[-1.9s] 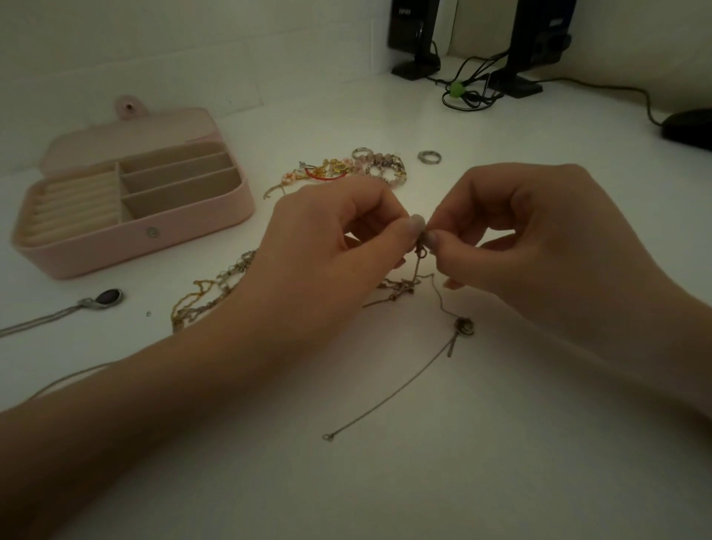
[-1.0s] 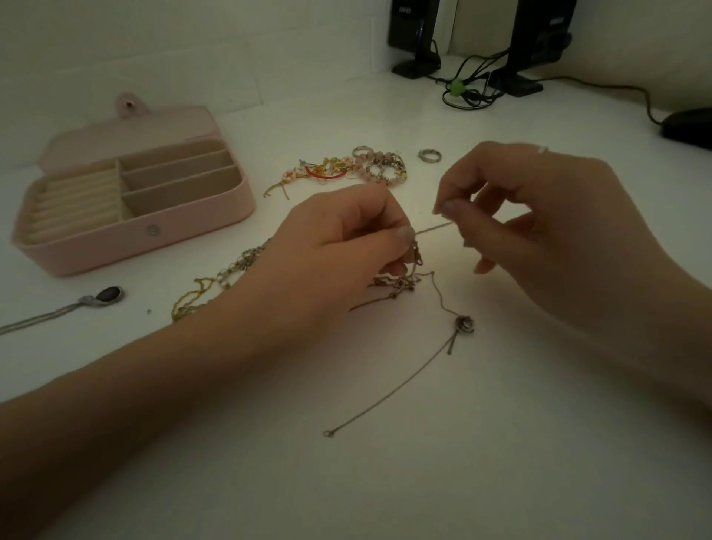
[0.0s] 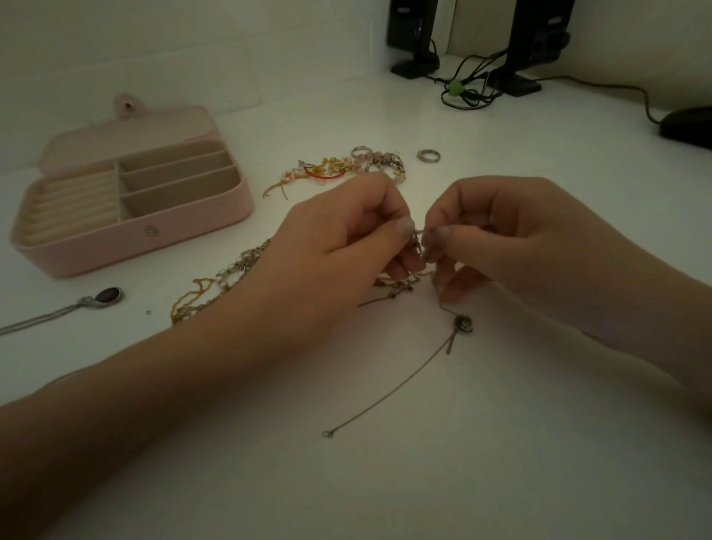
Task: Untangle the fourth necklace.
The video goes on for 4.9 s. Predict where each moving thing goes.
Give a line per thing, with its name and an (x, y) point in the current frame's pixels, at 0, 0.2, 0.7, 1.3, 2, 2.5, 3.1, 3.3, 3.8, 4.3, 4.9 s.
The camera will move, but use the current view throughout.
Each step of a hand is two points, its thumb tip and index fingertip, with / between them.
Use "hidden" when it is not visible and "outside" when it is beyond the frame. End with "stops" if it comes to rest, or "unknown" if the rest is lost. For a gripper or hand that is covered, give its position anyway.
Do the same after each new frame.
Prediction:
left hand: (411, 226)/(412, 243) (413, 224)/(414, 241) (408, 205)/(411, 227) (412, 200)/(407, 229) (429, 194)/(430, 232) (407, 180)/(408, 208) (408, 185)/(412, 206) (413, 189)/(412, 210) (419, 202)/(413, 218) (429, 218)/(430, 201) (437, 243)/(446, 217)
right hand: (424, 237)/(422, 249) (426, 229)/(425, 250) (435, 217)/(446, 245) (429, 246)/(407, 245) (449, 224)/(423, 230) (449, 223)/(423, 221) (434, 261)/(424, 245) (426, 223)/(417, 231) (432, 262)/(419, 250) (419, 258)/(429, 233) (429, 233)/(431, 184)

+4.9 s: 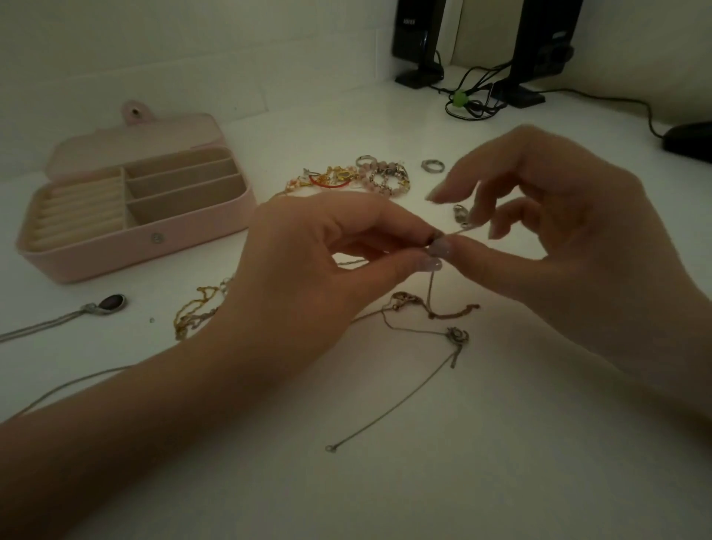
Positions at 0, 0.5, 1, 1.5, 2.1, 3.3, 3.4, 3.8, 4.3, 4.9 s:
tangled thin chain necklaces: (414, 298) (411, 299) (412, 299) (411, 299) (408, 300) (408, 300) (407, 301) (420, 316) (421, 316) (414, 321)
left hand: (443, 257)/(453, 232) (449, 264)/(446, 239) (409, 228)/(411, 241) (408, 217)/(395, 225) (436, 241)/(434, 249) (418, 234)/(425, 257) (411, 233)/(423, 259) (399, 250)/(442, 265) (432, 264)/(435, 271) (422, 239)/(403, 247)
right hand: (436, 247)/(438, 199) (428, 233)/(430, 218) (440, 238)/(431, 243) (439, 243)/(424, 248) (426, 237)/(423, 243) (442, 215)/(444, 226) (449, 215)/(449, 228) (444, 217)/(445, 232) (452, 244)/(439, 249) (443, 230)/(421, 238)

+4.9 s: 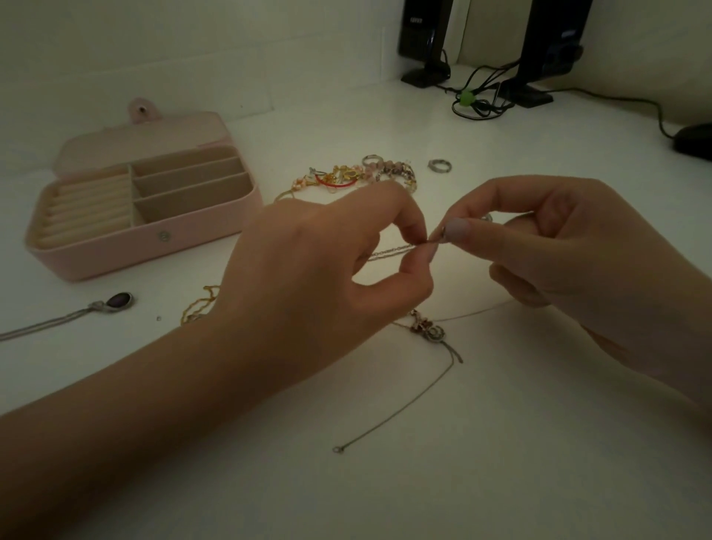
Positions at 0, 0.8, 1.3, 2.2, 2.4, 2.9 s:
left hand: (431, 240)/(412, 248) (426, 227)/(444, 243) (474, 254)/(441, 252) (434, 228)/(459, 245) (430, 234)/(468, 231) (483, 240)/(463, 240)
right hand: (454, 231)/(431, 238) (459, 217)/(447, 222) (477, 212)/(469, 230) (476, 206)/(464, 221) (461, 203)/(462, 221) (472, 215)/(456, 228)

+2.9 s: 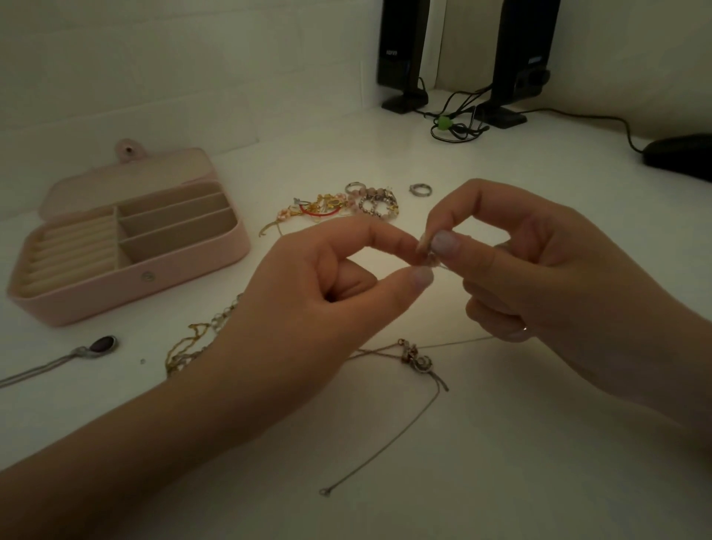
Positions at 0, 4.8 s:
left hand: (453, 273)/(437, 272) (422, 310)/(414, 331)
right hand: (443, 249)/(430, 260) (414, 303)/(412, 294)

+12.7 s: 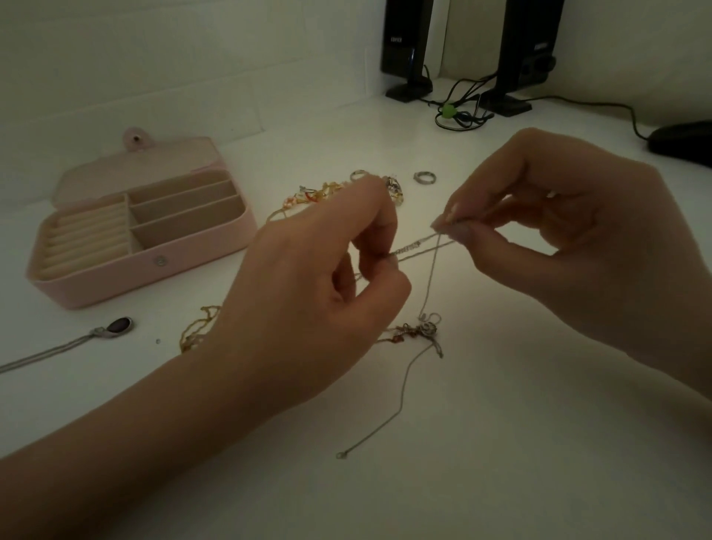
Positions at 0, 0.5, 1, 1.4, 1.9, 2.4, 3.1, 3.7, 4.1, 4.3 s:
tangled thin chain necklaces: (423, 323) (424, 324) (418, 329) (418, 329) (419, 329) (415, 325) (414, 324) stops
left hand: (394, 258)/(383, 258) (381, 253)/(416, 237) (445, 251)/(440, 253) (420, 243)/(437, 257) (423, 260)/(428, 284) (420, 264)/(428, 288) (427, 273)/(425, 299) (415, 267)/(405, 293) (408, 254)/(407, 288) (400, 256)/(401, 289)

